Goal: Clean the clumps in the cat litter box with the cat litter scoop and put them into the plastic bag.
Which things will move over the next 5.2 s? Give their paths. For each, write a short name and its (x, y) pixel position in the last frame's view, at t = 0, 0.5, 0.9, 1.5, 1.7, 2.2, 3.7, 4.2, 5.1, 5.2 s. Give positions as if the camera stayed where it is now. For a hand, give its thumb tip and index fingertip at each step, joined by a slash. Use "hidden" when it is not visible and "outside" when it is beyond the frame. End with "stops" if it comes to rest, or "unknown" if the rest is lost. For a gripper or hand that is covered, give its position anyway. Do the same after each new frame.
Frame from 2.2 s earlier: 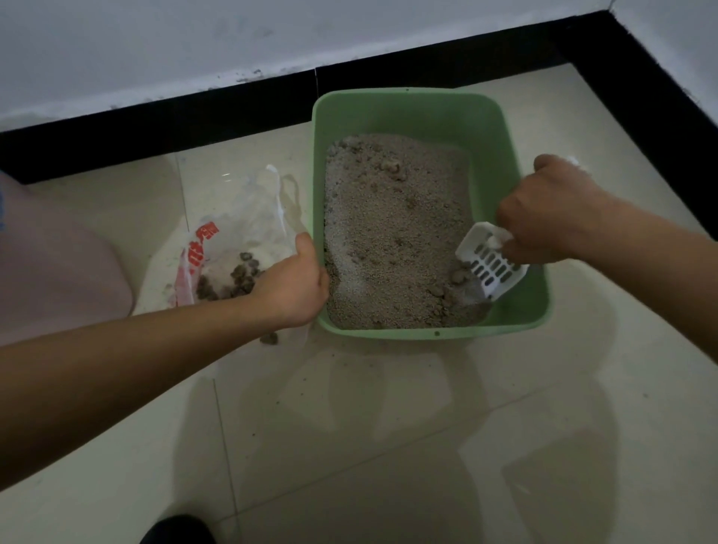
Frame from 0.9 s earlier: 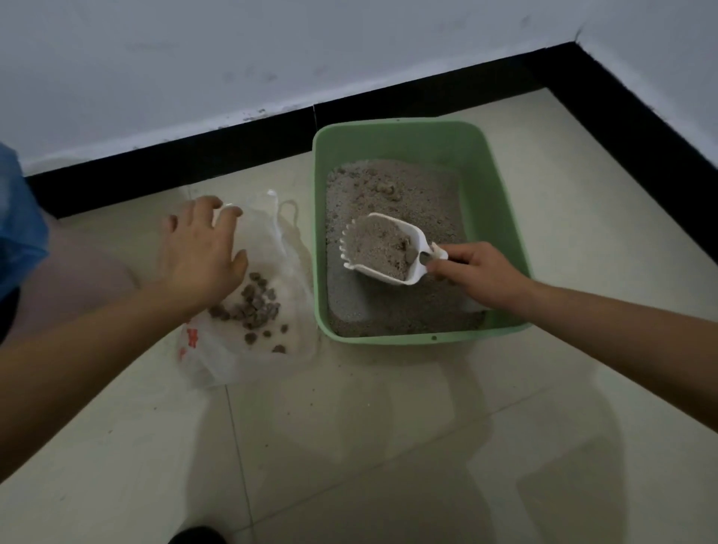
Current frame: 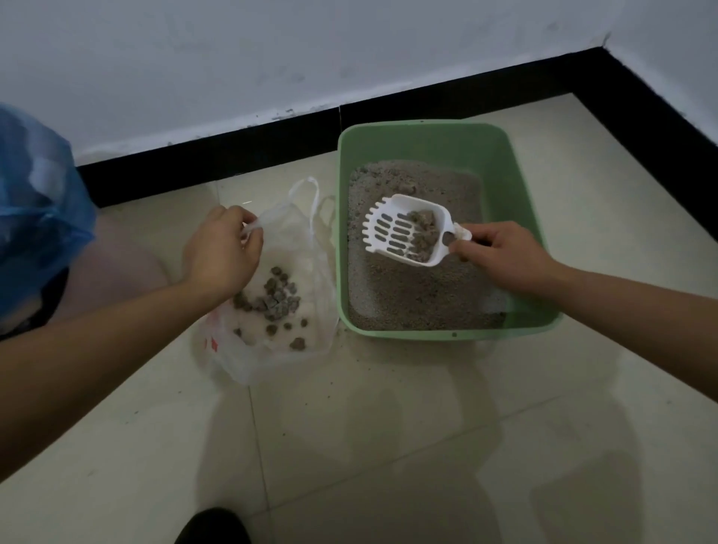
white slotted litter scoop: (413, 231) (406, 229) (391, 223) (281, 260) (281, 254) (421, 200) (406, 190) (426, 188) (422, 209) (422, 201)
left hand: (255, 224)/(250, 220) (249, 217)/(243, 210) (237, 213)/(236, 212) (231, 204)/(231, 204) (229, 210)/(231, 209) (300, 209)/(287, 186) (344, 217)/(337, 214) (329, 211)/(331, 199) (257, 220)/(256, 215) (258, 218)/(256, 212)
right hand: (449, 236)/(446, 244) (443, 239)/(434, 230) (427, 231)/(416, 222) (304, 242)/(319, 249) (317, 239)/(303, 224) (441, 190)/(451, 181) (421, 200)/(419, 193) (456, 202)/(454, 192) (457, 219)/(452, 210) (456, 215)/(452, 205)

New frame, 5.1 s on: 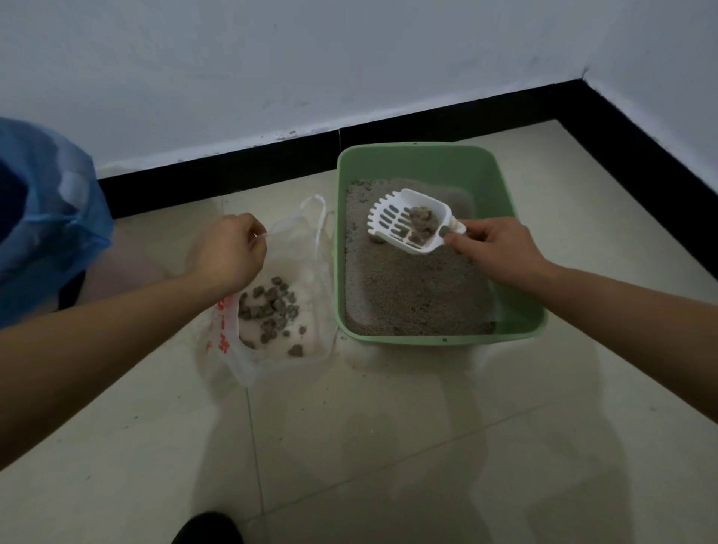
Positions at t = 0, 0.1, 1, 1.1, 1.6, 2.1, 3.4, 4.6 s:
white slotted litter scoop: (414, 222) (414, 215) (301, 263) (289, 251) (403, 180) (460, 241) (395, 233) (406, 214)
left hand: (261, 231)/(260, 227) (262, 229)/(259, 224) (249, 217)/(250, 222) (246, 219)/(249, 223) (277, 212)/(266, 189) (341, 227)/(337, 237) (340, 224)/(343, 217) (286, 228)/(280, 191)
right hand: (446, 232)/(442, 224) (445, 228)/(442, 219) (327, 252)/(336, 257) (321, 242)/(321, 243) (429, 172)/(440, 175) (484, 227)/(507, 234) (409, 236)/(403, 229) (442, 227)/(436, 214)

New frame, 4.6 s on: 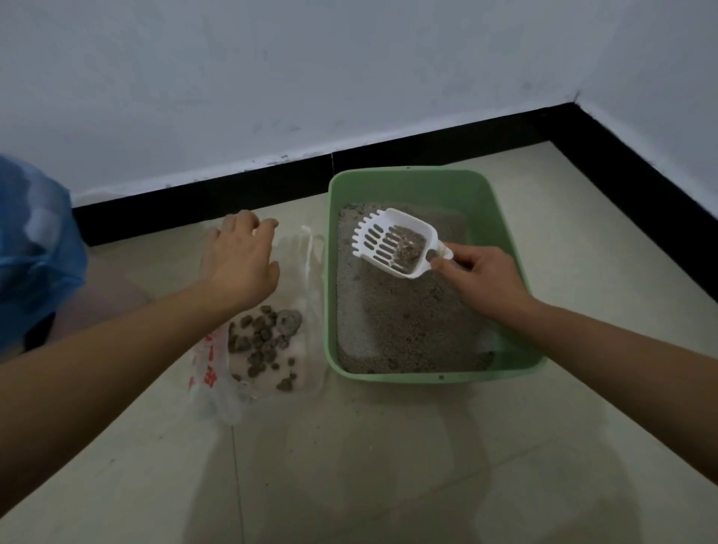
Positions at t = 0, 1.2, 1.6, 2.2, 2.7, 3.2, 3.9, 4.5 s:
white slotted litter scoop: (399, 243) (349, 260) (297, 271) (455, 315) (425, 344) (387, 331) (429, 326) (397, 288)
translucent plastic bag with red print: (260, 331) (262, 331) (261, 332) (261, 312) stops
left hand: (275, 258)/(269, 219) (256, 245)/(252, 247) (246, 250)/(246, 251) (326, 254)/(309, 236) (331, 282)/(316, 246) (327, 276)/(317, 249) stops
right hand: (437, 258)/(431, 244) (385, 261)/(380, 254) (347, 273)/(323, 245) (463, 296)/(467, 284) (438, 339)/(469, 350) (407, 323)/(407, 334) (441, 316)/(468, 314) (408, 289)/(403, 285)

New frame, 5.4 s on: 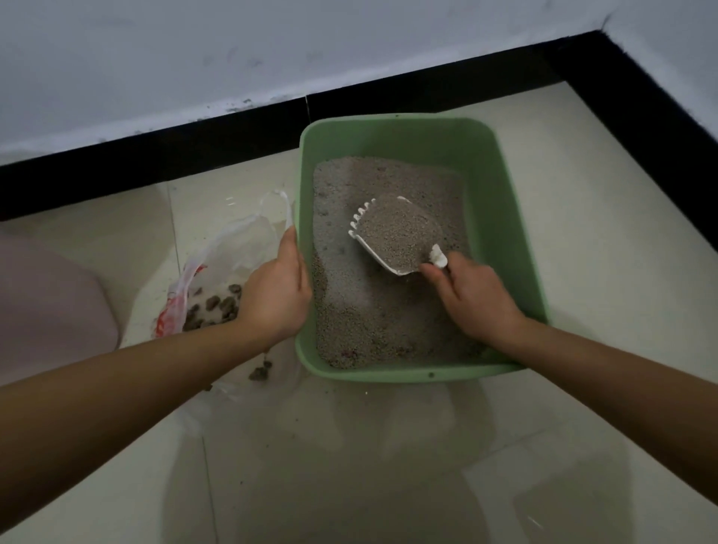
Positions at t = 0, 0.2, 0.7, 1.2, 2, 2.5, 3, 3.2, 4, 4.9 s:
white slotted litter scoop: (398, 237) (401, 244) (402, 255) (399, 265) (454, 312) (370, 328) (359, 317) (371, 278) (354, 322) (335, 286)
translucent plastic bag with red print: (224, 301) (224, 301) (224, 301) (224, 301) (224, 301) (224, 301) (224, 301) (224, 301) (226, 322) (219, 321)
left hand: (300, 253)/(289, 225) (297, 259)/(285, 228) (297, 261)/(283, 229) (299, 259)/(283, 226) (299, 253)/(286, 231) (295, 252)/(285, 228) (298, 254)/(286, 222) (286, 242)/(287, 227) (166, 271)/(155, 243) (155, 257)/(147, 246)
right hand: (425, 266)/(447, 279) (430, 273)/(456, 285) (435, 282)/(461, 290) (438, 288)/(460, 290) (484, 299)/(502, 285) (393, 322)/(419, 326) (400, 316)/(427, 331) (415, 284)/(433, 302) (397, 318)/(421, 321) (375, 272)/(399, 291)

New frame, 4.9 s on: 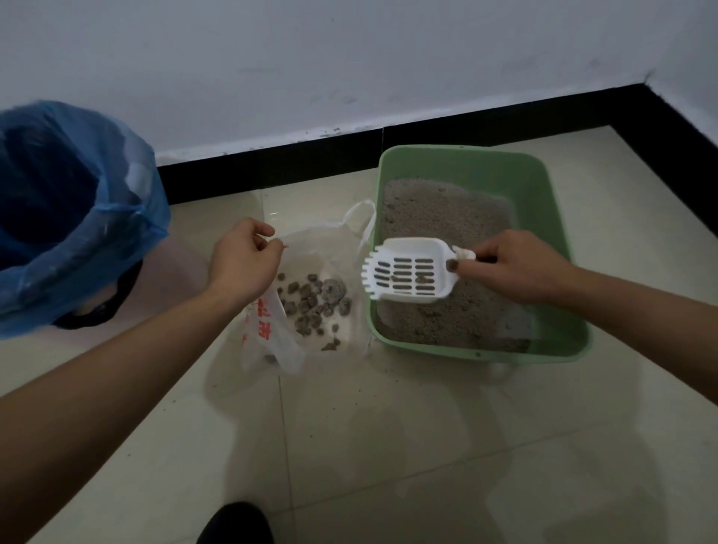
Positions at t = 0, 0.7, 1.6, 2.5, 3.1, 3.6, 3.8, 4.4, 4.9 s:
white slotted litter scoop: (413, 270) (353, 249) (421, 169) (417, 174) (436, 218) (477, 258) (447, 305) (420, 273) (419, 248)
translucent plastic bag with red print: (309, 296) (305, 298) (319, 315) stops
left hand: (280, 236)/(272, 228) (277, 230)/(276, 223) (381, 206)/(380, 214) (375, 206)/(378, 212) (374, 208)/(378, 224) stops
right hand: (449, 259)/(465, 279) (413, 255)/(389, 229) (434, 175)/(454, 153) (428, 174)/(461, 171) (447, 216)/(468, 226) (487, 261)/(504, 248) (462, 300)/(485, 325) (430, 267)/(434, 303) (434, 260)/(441, 282)

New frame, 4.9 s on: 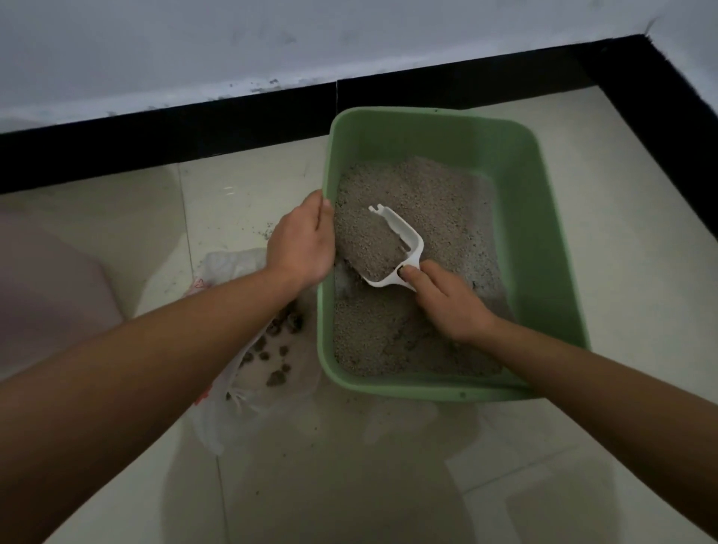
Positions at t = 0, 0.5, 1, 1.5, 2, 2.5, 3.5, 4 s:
white slotted litter scoop: (385, 249) (400, 278) (427, 295) (393, 308) (371, 296) (381, 299) (371, 338) (315, 276)
translucent plastic bag with red print: (258, 353) (258, 353) (249, 336) (249, 331) (241, 339) (238, 361) (227, 332) (225, 336)
green plastic litter box: (445, 255) (446, 253) (446, 253) (446, 253) (431, 257) (441, 263) stops
left hand: (327, 197)/(329, 218) (299, 284)/(280, 218) (253, 264)/(254, 243) (254, 262)/(256, 253) (263, 251)/(269, 266) (302, 300)/(324, 304) (204, 230)/(212, 234) (192, 229)/(207, 231)
right hand: (404, 265)/(413, 292) (445, 299)/(437, 313) (450, 288)/(472, 311) (405, 300)/(424, 315) (392, 293)/(411, 315) (427, 298)/(432, 321) (406, 336)/(429, 338) (333, 299)/(372, 292)

